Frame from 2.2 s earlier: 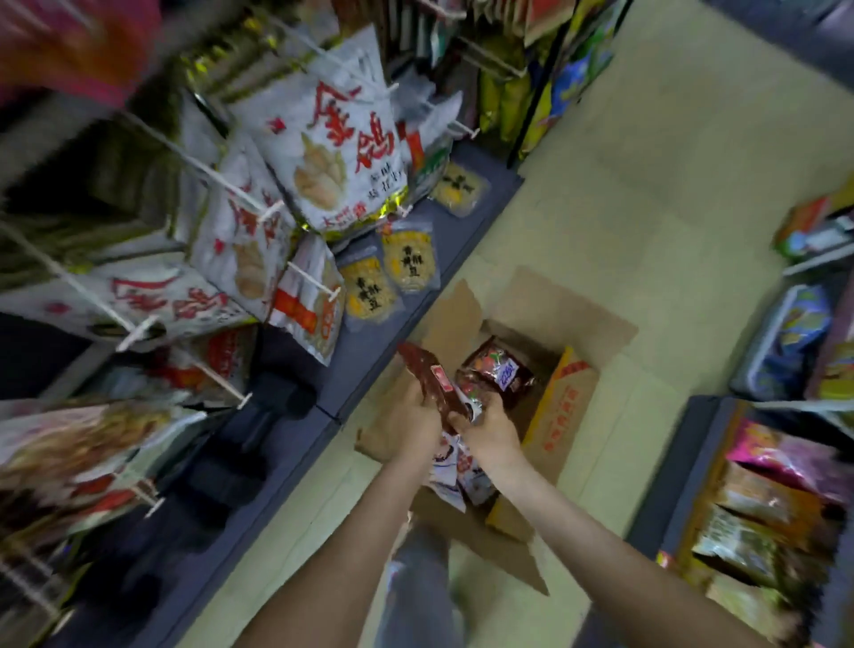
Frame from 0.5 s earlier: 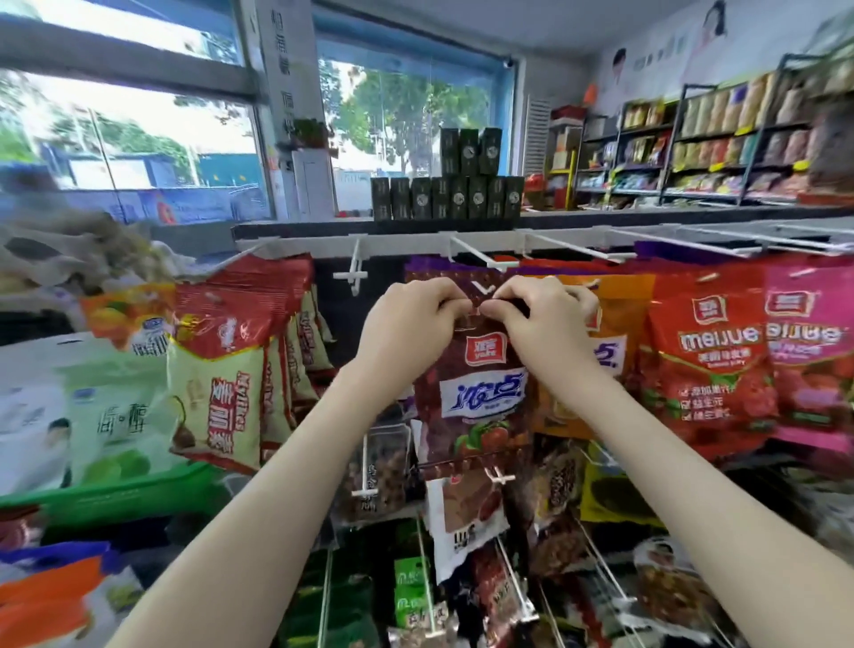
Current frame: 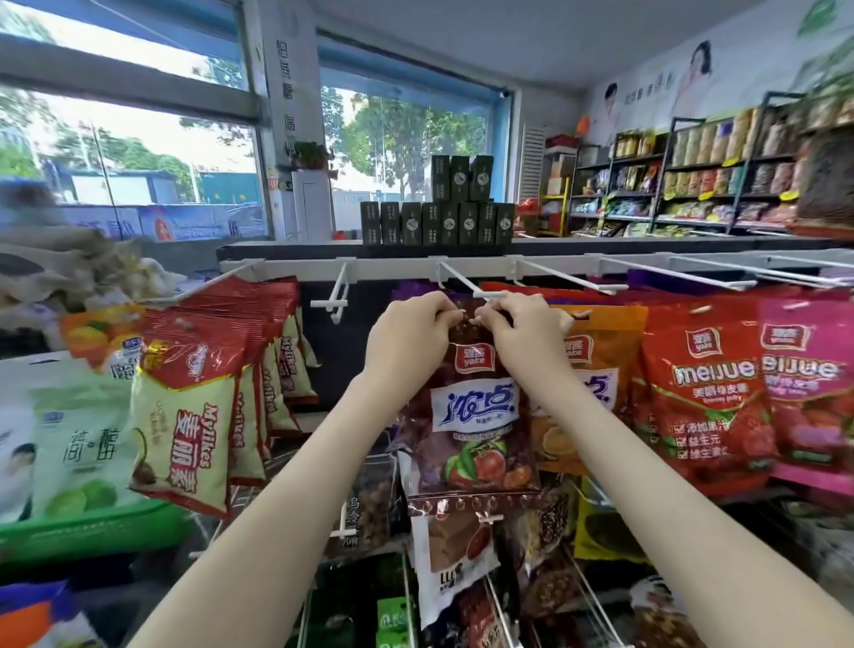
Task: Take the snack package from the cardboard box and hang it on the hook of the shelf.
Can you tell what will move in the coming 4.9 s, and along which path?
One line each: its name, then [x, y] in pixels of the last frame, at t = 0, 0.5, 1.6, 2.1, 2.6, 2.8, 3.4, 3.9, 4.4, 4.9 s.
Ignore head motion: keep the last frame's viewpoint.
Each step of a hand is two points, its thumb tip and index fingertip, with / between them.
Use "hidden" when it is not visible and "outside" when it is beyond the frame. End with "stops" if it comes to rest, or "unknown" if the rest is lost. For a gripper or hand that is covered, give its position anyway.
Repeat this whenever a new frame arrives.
maroon fruit candy bag: [471, 405] [453, 401] hidden hidden hidden hidden hidden hidden hidden hidden
left hand: [455, 303]/[455, 308] [417, 334]/[373, 322] outside outside outside outside outside outside outside outside
right hand: [483, 298]/[478, 313] [474, 331]/[484, 311] outside outside outside outside outside outside outside outside

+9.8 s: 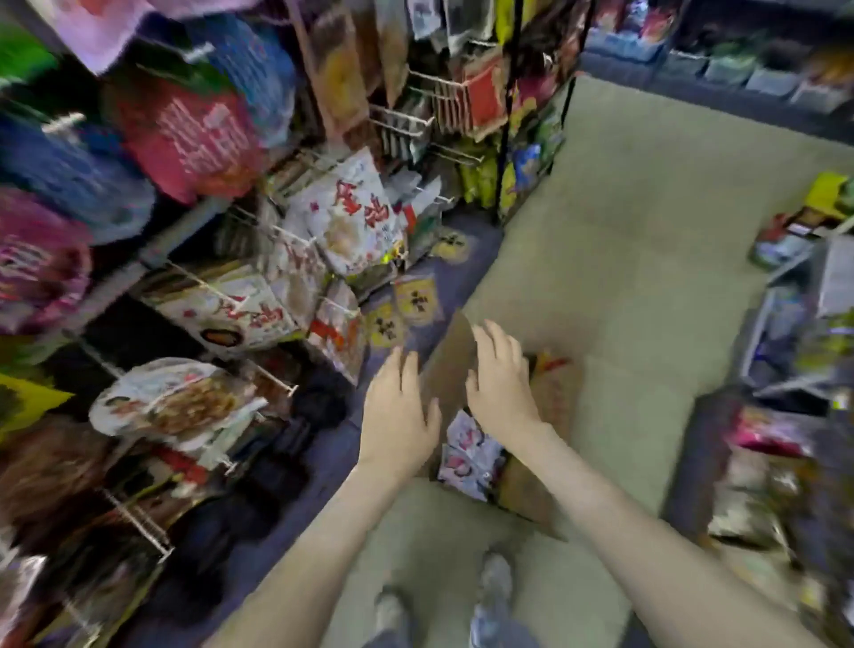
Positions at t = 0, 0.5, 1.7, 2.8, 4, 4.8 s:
maroon fruit candy bag: hidden [482, 404] [482, 404] [482, 412] [445, 277] outside
left hand: [432, 409]/[409, 366] [462, 387]/[455, 361] [509, 430]/[495, 400] [476, 394]/[474, 385] [375, 305]/[394, 306] outside
right hand: [475, 369]/[478, 322] [487, 405]/[495, 365] [510, 420]/[512, 389] [510, 418]/[512, 397] [503, 267]/[493, 259] outside

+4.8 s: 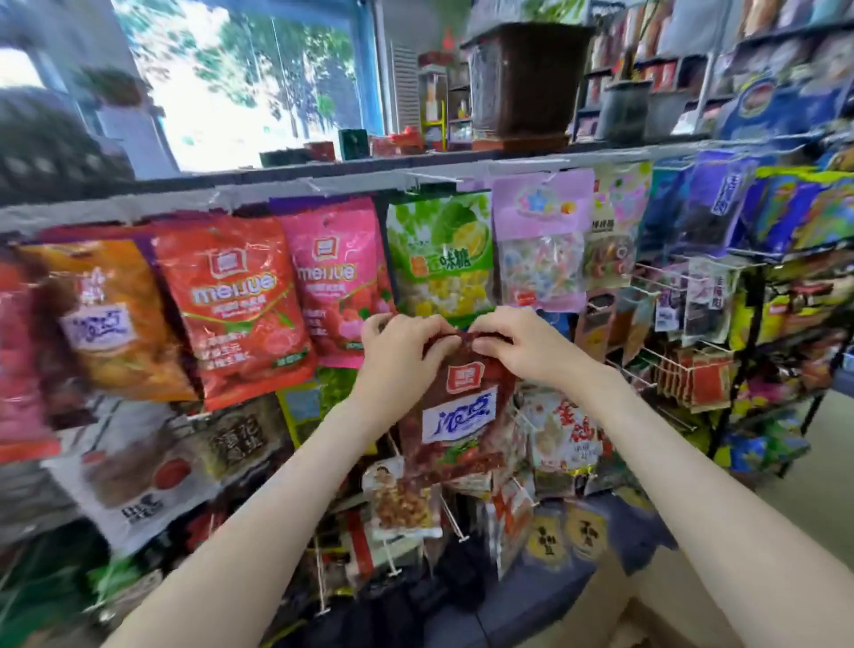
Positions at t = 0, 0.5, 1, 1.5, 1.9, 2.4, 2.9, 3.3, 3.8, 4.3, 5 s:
maroon fruit candy bag: [458, 412] [262, 364] [110, 348] [116, 333] [127, 332] [90, 316] hidden hidden hidden hidden hidden
left hand: [455, 333]/[450, 336] [219, 268]/[228, 275] [29, 252]/[44, 263] [38, 234]/[52, 239] [56, 237]/[48, 238] [136, 318]/[93, 284] [460, 421]/[455, 392] [645, 575]/[632, 536] outside outside outside
right hand: [469, 341]/[462, 334] [231, 270]/[231, 272] [50, 251]/[61, 250] [73, 231]/[75, 239] [93, 230]/[102, 230] [136, 302]/[121, 265] [470, 408]/[467, 384] [685, 562]/[688, 540] outside outside outside

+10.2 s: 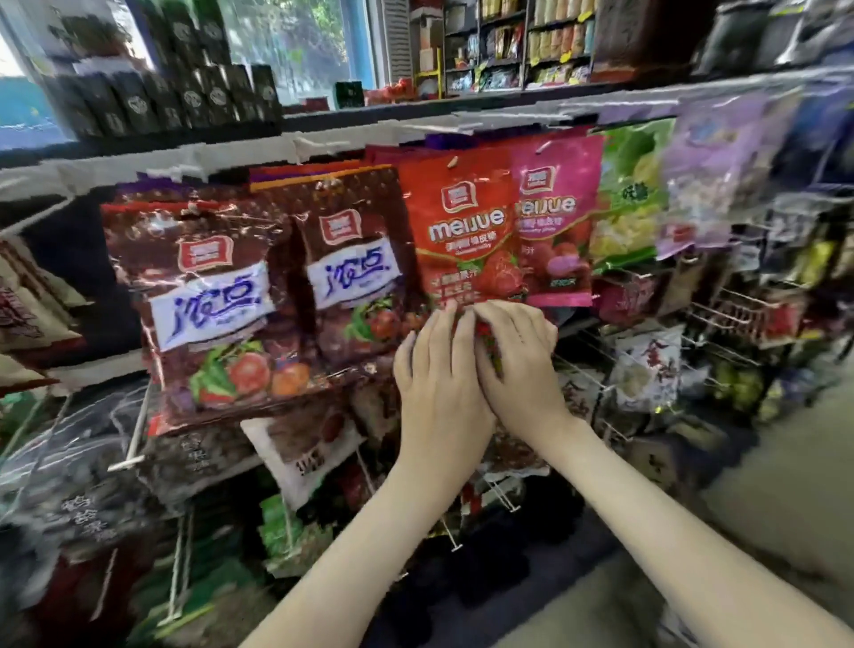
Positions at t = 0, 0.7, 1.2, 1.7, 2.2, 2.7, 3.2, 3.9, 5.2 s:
White Rabbit candy bag: outside outside outside outside [782, 558] [726, 550] [456, 517] [64, 419] [92, 325]
left hand: [470, 360]/[467, 316] [775, 553]/[757, 529] outside/[695, 646] outside [763, 552]/[759, 560] [728, 491]/[709, 470] [422, 440]/[398, 454] outside outside
right hand: [473, 333]/[470, 308] [826, 581]/[835, 558] outside outside [796, 538]/[808, 540] [721, 513]/[693, 477] [438, 438]/[408, 449] outside [21, 225]/[48, 230]

